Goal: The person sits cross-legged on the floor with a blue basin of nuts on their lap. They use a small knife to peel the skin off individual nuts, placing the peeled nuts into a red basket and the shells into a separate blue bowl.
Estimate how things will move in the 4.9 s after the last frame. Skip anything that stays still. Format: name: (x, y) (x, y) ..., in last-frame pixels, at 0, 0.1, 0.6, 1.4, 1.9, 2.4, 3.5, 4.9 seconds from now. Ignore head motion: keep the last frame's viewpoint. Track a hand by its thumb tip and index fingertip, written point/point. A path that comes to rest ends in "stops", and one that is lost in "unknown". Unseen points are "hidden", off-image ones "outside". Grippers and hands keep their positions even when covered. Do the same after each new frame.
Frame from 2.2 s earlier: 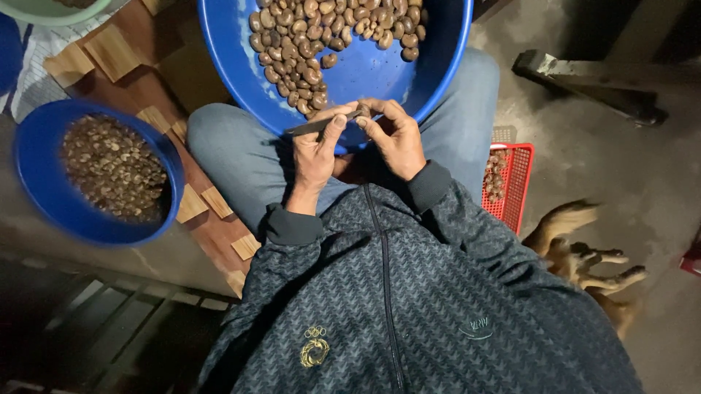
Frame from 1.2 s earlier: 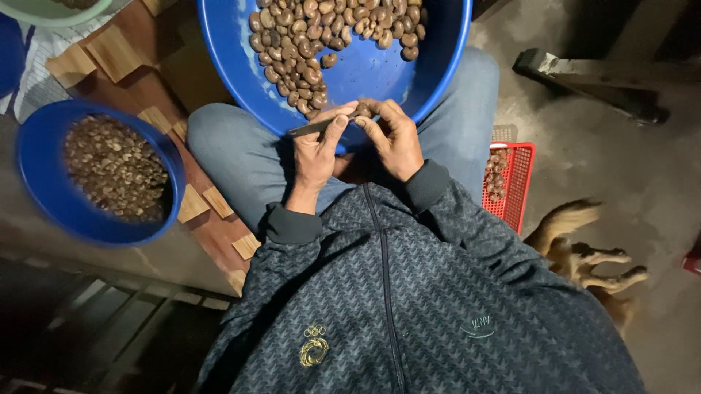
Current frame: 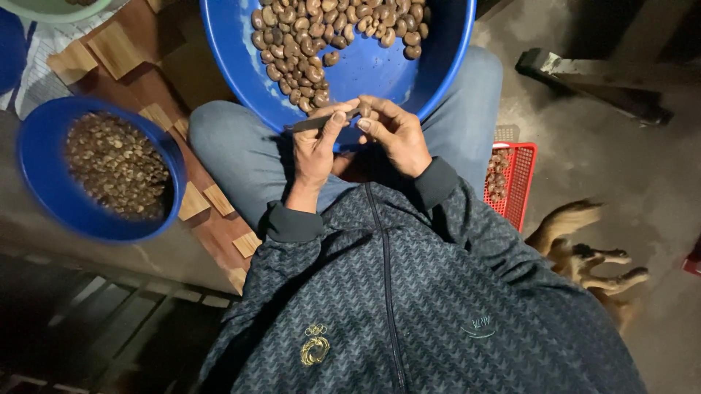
left hand: (342, 114)/(351, 111) (344, 115)/(352, 111) (347, 116)/(353, 113) (342, 116)/(351, 112) (338, 110)/(350, 110) (342, 113)/(351, 110) (350, 117)/(357, 114) (308, 105)/(334, 104)
right hand: (359, 123)/(359, 100) (360, 123)/(360, 99) (359, 125)/(361, 98) (355, 127)/(357, 103) (353, 129)/(356, 103) (355, 127)/(358, 103) (361, 120)/(367, 102) (525, 138)/(532, 135)

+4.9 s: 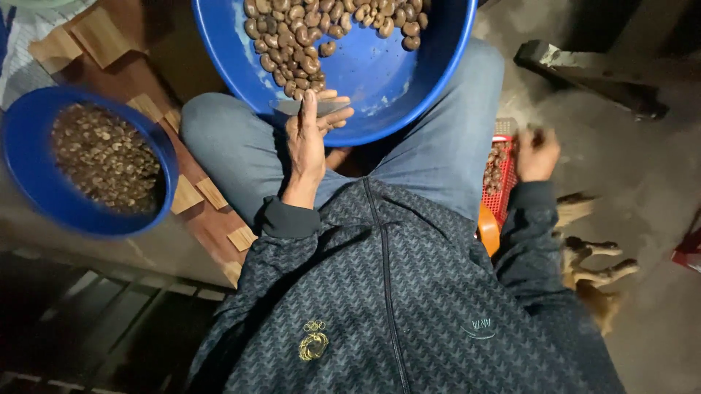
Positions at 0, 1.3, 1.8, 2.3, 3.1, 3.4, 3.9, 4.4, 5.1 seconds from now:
small dark knife: (313, 107) (288, 110) (310, 112) (318, 118) (310, 111) (316, 116) (319, 114) (312, 110) (314, 116)
pale tan cashew nut: hidden (359, 60) (358, 94) (360, 97) (356, 107) (357, 105) (357, 108) (357, 104) (364, 99)
left hand: (308, 96)/(334, 95) (306, 100)/(319, 86) (330, 102)/(344, 95) (342, 112)/(352, 104) (332, 102)/(342, 99) (338, 107)/(348, 106) (340, 107)/(348, 105) (329, 104)/(340, 98) (342, 108)/(352, 104)
right hand: (525, 132)/(532, 129) (367, 65)/(358, 59) (360, 104)/(358, 82) (360, 112)/(361, 87) (353, 122)/(356, 93) (354, 121)/(358, 94) (353, 121)/(354, 99) (361, 116)/(357, 94) (369, 108)/(362, 89)

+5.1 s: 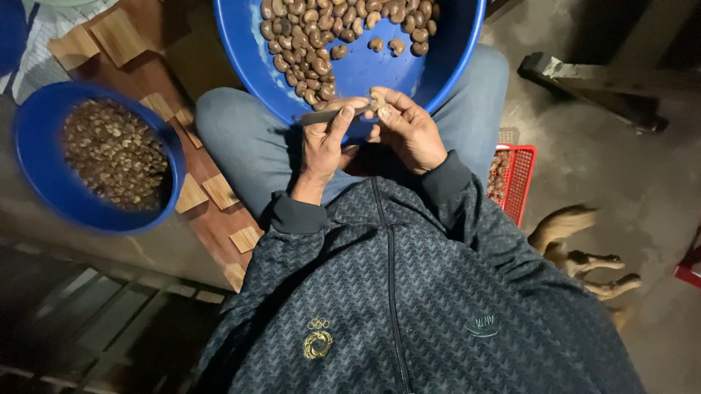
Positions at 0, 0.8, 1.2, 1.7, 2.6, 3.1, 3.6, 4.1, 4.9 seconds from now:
left hand: (358, 109)/(367, 105) (350, 106)/(360, 104) (345, 105)/(356, 100) (342, 106)/(353, 100) (352, 109)/(365, 105) (347, 107)/(360, 102) (348, 103)/(362, 100) (352, 102)/(365, 97) (347, 107)/(361, 100)
right hand: (383, 110)/(375, 91) (380, 110)/(387, 100) (379, 108)/(384, 102) (373, 112)/(380, 102) (373, 115)/(379, 103) (376, 118)/(382, 104) (375, 113)/(381, 99) (374, 111)/(381, 96) (371, 117)/(377, 105)

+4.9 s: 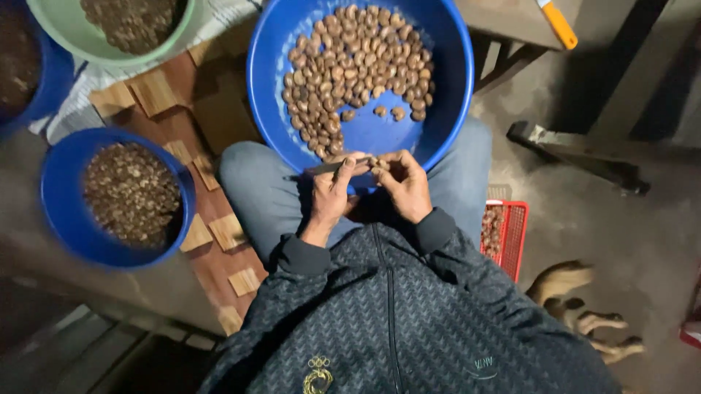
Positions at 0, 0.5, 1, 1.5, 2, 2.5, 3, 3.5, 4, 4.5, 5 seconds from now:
right hand: (372, 170)/(377, 160) (375, 168)/(376, 158) (377, 165)/(370, 155) (375, 166)/(370, 157) (374, 169)/(370, 166) (369, 172)/(366, 171) (370, 170)/(368, 160) (379, 165)/(378, 152) (378, 167)/(374, 152) stops

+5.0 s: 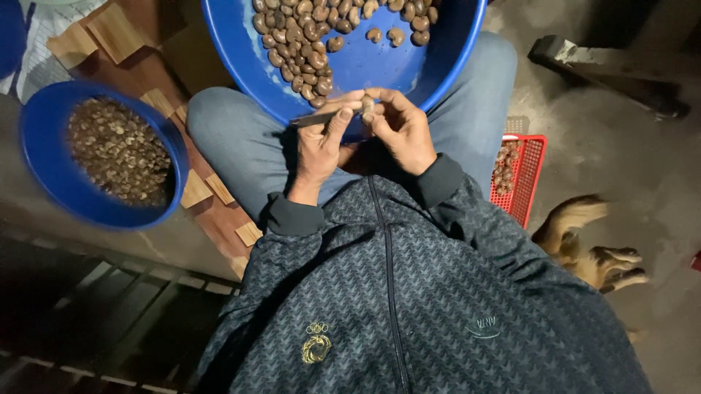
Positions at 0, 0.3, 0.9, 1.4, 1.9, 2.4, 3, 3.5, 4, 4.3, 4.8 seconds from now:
small dark knife: (323, 117) (326, 119) (324, 119) (324, 118) (325, 117) (307, 110) (302, 108) (298, 109) (303, 106) (307, 106) (299, 108)
pale tan cashew nut: (368, 104) (367, 106) (367, 110) (368, 113) (368, 113) (469, 95) hidden hidden hidden hidden hidden
brown cashew nut: (375, 35) (375, 35) (375, 35) (375, 35) (375, 35) (375, 35) (375, 35) (375, 35) (371, 54) (369, 67) (364, 93)
left hand: (349, 110)/(359, 105) (350, 112)/(361, 109) (348, 109)/(358, 107) (349, 109)/(358, 107) (348, 108)/(361, 106) (319, 101)/(339, 99) (315, 100)/(333, 93) (321, 104)/(329, 94) (328, 103)/(333, 89) (327, 104)/(333, 91) (326, 96)/(337, 86)
right hand: (366, 117)/(368, 92) (366, 117)/(367, 93) (362, 120)/(368, 98) (362, 123)/(368, 100) (363, 121)/(370, 100) (468, 100)/(486, 81) (527, 140)/(532, 136) (375, 57)/(358, 38) (374, 48)/(369, 26) (371, 40)/(367, 29) (368, 95)/(361, 91)

